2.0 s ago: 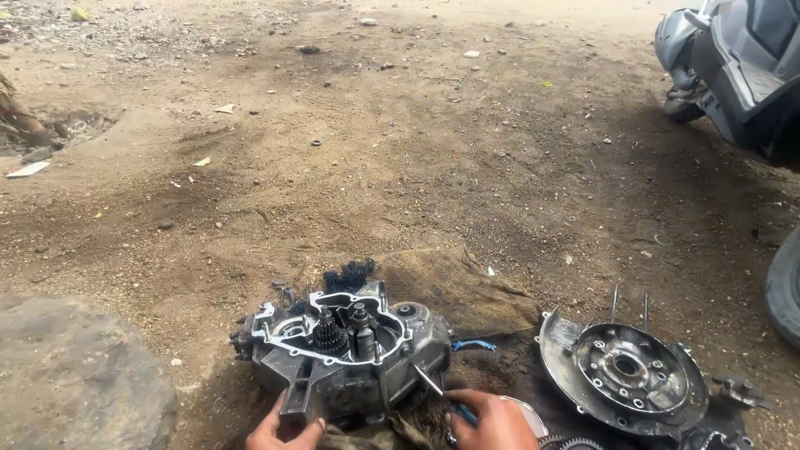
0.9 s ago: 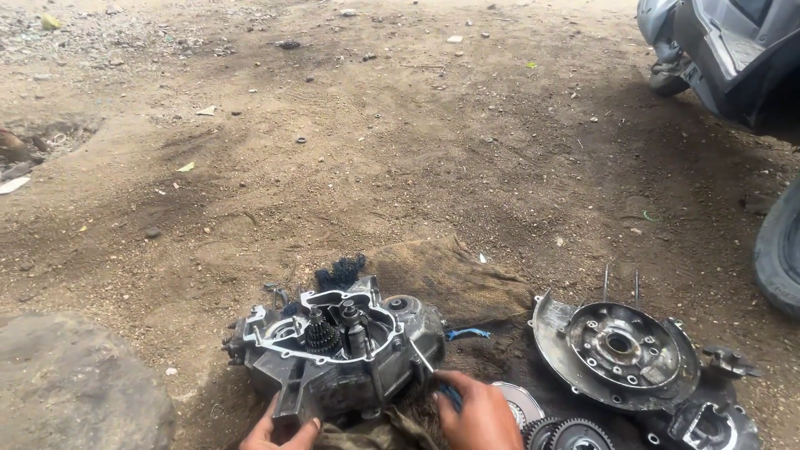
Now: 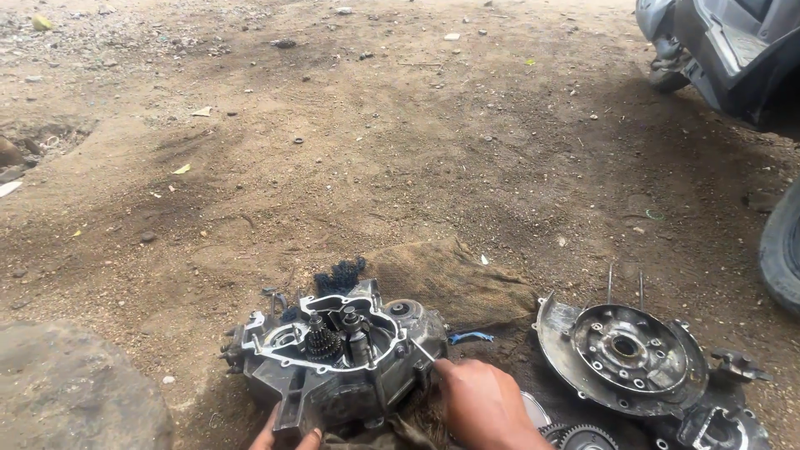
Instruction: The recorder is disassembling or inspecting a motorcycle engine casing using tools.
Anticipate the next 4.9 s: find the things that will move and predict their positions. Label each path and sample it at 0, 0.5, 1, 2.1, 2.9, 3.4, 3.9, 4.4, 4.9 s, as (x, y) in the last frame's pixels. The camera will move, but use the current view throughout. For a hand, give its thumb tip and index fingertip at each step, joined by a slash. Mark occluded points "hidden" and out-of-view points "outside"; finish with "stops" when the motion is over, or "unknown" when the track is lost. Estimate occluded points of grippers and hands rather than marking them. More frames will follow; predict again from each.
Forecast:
blue-handled screwdriver: (434, 361) (463, 353) (464, 356) (463, 408) (457, 412) (460, 409) (453, 409) (464, 386) (471, 399)
right hand: (453, 391)/(441, 372) (482, 369)/(464, 349) (473, 379)/(465, 356) (467, 430)/(466, 406) (458, 438)/(457, 413) (459, 434)/(458, 403) (457, 431)/(454, 405) (463, 403)/(466, 385) (468, 404)/(473, 388)

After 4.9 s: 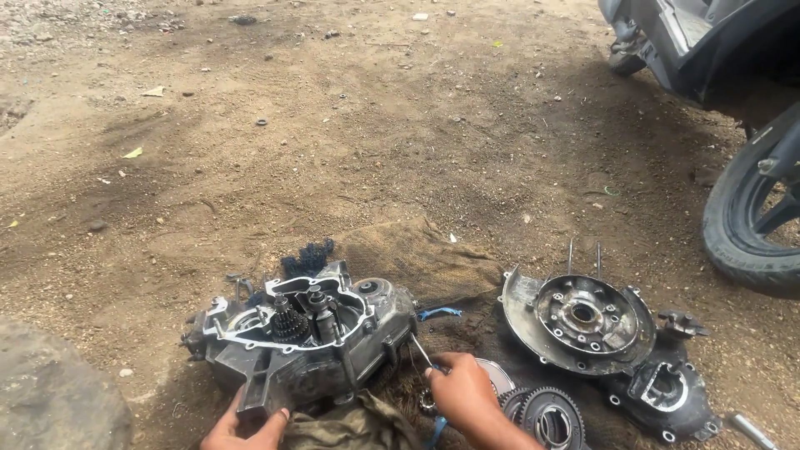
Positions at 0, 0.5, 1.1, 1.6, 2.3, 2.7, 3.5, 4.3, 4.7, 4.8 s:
blue-handled screwdriver: (432, 365) (431, 353) (433, 361) (444, 396) (430, 366) (417, 380) (396, 402) (393, 407) (391, 420) (394, 408)
right hand: (429, 370)/(435, 356) (432, 362)/(433, 353) (432, 375)/(437, 363) (448, 405)/(449, 397) (447, 396)/(442, 368) (459, 413)/(458, 409) (397, 418)/(405, 394) (395, 421)/(400, 394) (395, 443)/(391, 410) (398, 425)/(401, 395)

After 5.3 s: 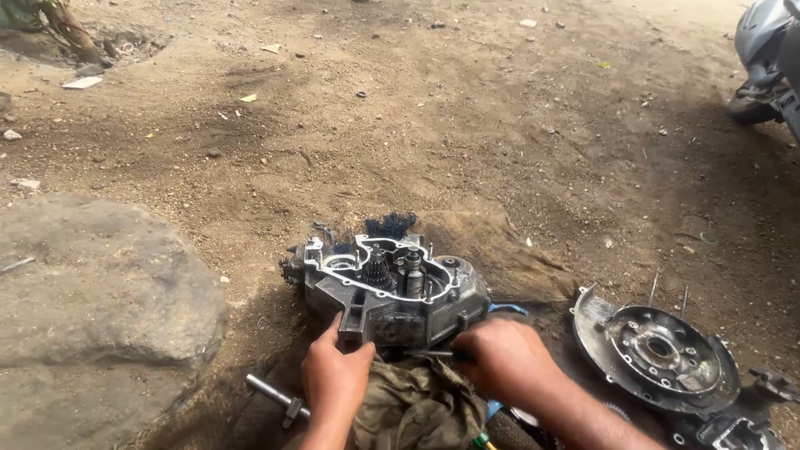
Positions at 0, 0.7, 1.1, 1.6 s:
blue-handled screwdriver: (450, 355) (465, 352) (473, 352) (529, 330)
right hand: (461, 362)/(455, 349) (480, 362)/(469, 349) (484, 365)/(473, 349) (528, 349)/(529, 333)

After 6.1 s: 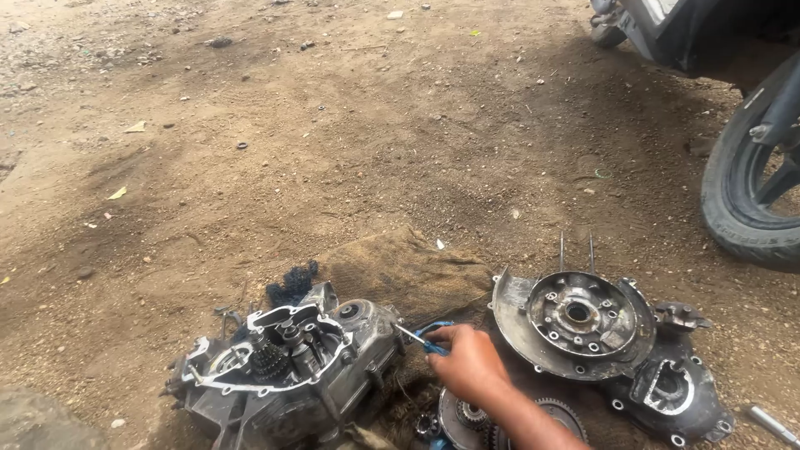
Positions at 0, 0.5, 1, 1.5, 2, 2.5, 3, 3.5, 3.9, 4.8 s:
blue-handled screwdriver: (428, 345) (426, 347) (429, 344) (417, 339) (417, 346) (409, 348) (395, 363) (396, 370) (390, 355) (433, 383)
right hand: (428, 358)/(426, 335) (430, 359)/(430, 341) (430, 362)/(430, 341) (416, 358)/(420, 334) (417, 362)/(426, 338) (413, 366)/(417, 340) (391, 374)/(390, 343) (397, 385)/(407, 362) (390, 364)/(399, 344) (446, 430)/(447, 425)

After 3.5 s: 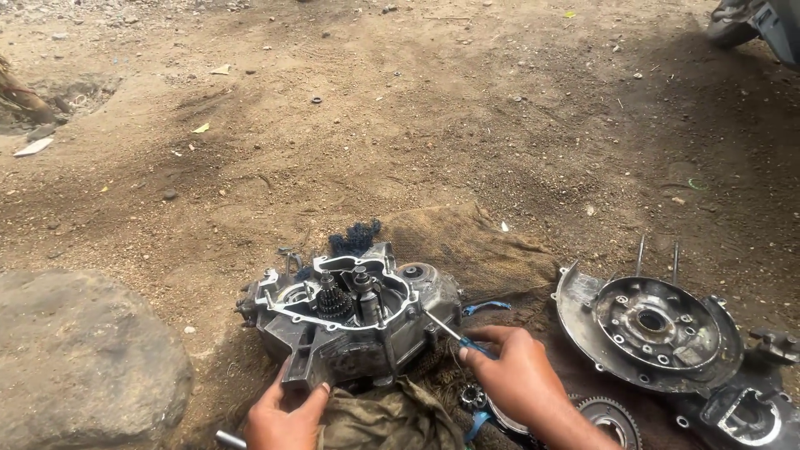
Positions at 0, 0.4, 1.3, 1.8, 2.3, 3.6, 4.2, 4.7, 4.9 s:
blue-handled screwdriver: (462, 341) (456, 326) (485, 365) (509, 332) (487, 390) (442, 364) (420, 374) (418, 371) (408, 369)
right hand: (464, 355)/(472, 336) (457, 334)/(465, 318) (493, 411)/(494, 407) (527, 365)/(511, 335) (507, 411)/(522, 431) (449, 379)/(455, 348) (433, 404)/(426, 364) (433, 398)/(424, 359) (421, 392)/(421, 356)

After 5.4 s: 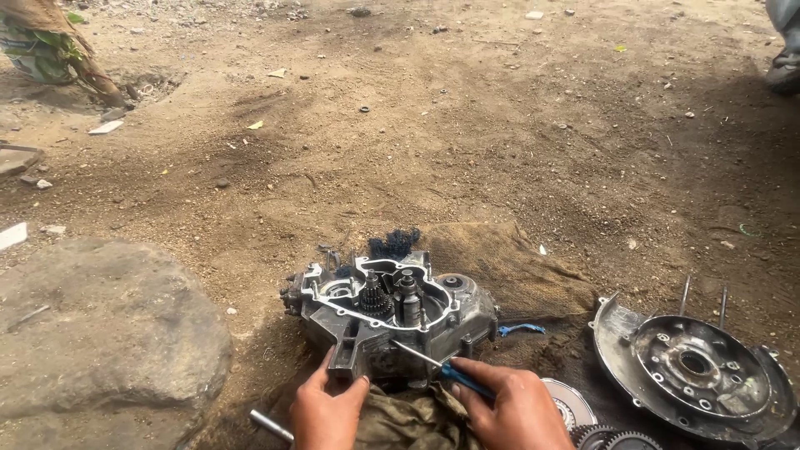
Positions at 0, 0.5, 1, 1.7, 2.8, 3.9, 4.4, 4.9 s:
blue-handled screwdriver: (446, 370) (456, 364) (453, 363) (447, 361) (454, 344) (395, 362) (387, 354) (405, 344)
right hand: (457, 386)/(456, 349) (457, 391)/(459, 353) (458, 389)/(463, 351) (454, 382)/(458, 347) (463, 365)/(462, 345) (399, 390)/(407, 352) (385, 373)/(404, 371) (417, 362)/(422, 340)

